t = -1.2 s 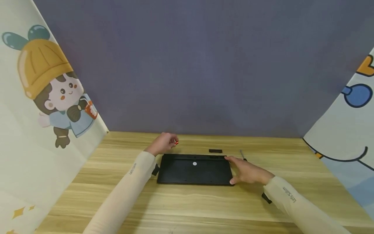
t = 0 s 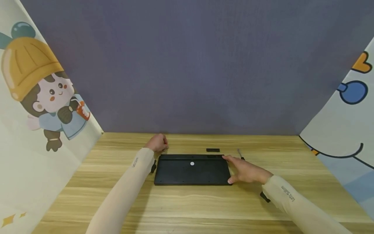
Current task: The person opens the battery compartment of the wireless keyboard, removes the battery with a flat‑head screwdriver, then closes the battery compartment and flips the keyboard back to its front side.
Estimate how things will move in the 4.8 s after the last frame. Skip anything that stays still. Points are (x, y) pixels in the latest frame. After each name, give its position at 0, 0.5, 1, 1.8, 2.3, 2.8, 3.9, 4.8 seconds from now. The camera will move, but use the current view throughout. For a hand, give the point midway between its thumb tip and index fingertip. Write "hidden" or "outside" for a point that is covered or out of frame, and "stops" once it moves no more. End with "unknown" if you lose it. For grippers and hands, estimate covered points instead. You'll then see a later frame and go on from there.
small red and black battery: hidden (167, 149) (167, 149) (169, 147) (169, 143) (166, 141) (167, 144) hidden

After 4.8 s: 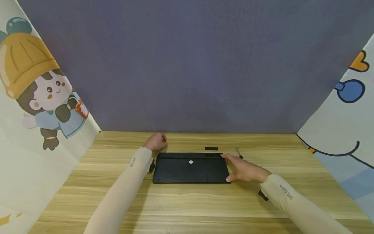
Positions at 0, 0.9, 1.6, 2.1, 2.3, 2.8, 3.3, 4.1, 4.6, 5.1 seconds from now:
small red and black battery: hidden (173, 145) (173, 149) (177, 151) (176, 151) (168, 144) (163, 142) hidden hidden (163, 142)
left hand: (167, 143) (174, 143) (169, 150) (175, 152) (175, 152) (166, 148) (161, 148) (165, 141) (164, 138) (164, 149)

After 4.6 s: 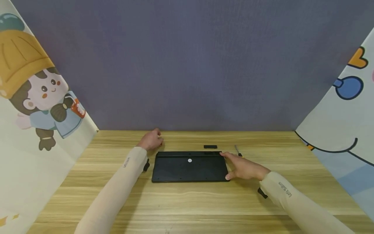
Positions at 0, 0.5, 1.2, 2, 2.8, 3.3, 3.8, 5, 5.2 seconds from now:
left hand: (163, 137) (163, 148) (162, 165) stops
right hand: (225, 166) (225, 166) (225, 165) (216, 146) (217, 151) (216, 150) (217, 151) (212, 166) (212, 166)

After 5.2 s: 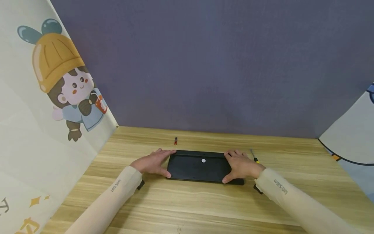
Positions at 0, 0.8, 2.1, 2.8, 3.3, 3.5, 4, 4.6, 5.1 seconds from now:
black wireless keyboard: (204, 166) (202, 166) (204, 158) (200, 152) (200, 150) (202, 149) (203, 150) (206, 149) (208, 150)
right hand: (225, 167) (200, 167) (206, 158) (204, 154) (203, 154) (204, 154) (209, 147) (212, 141) (216, 133)

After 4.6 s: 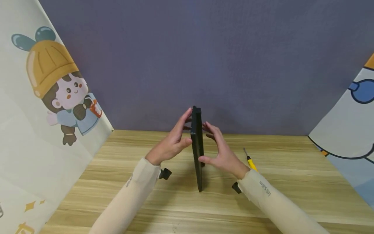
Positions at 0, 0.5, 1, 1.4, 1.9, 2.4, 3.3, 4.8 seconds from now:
black wireless keyboard: (198, 148) (200, 149) (201, 149) (201, 149) (202, 149) (203, 148) (219, 149) (210, 157)
left hand: (192, 123) (195, 126) (197, 130) (199, 133) (201, 136) (203, 141) (214, 158) (190, 167)
right hand: (204, 140) (206, 132) (208, 129) (208, 125) (210, 123) (211, 120) (235, 127) (241, 151)

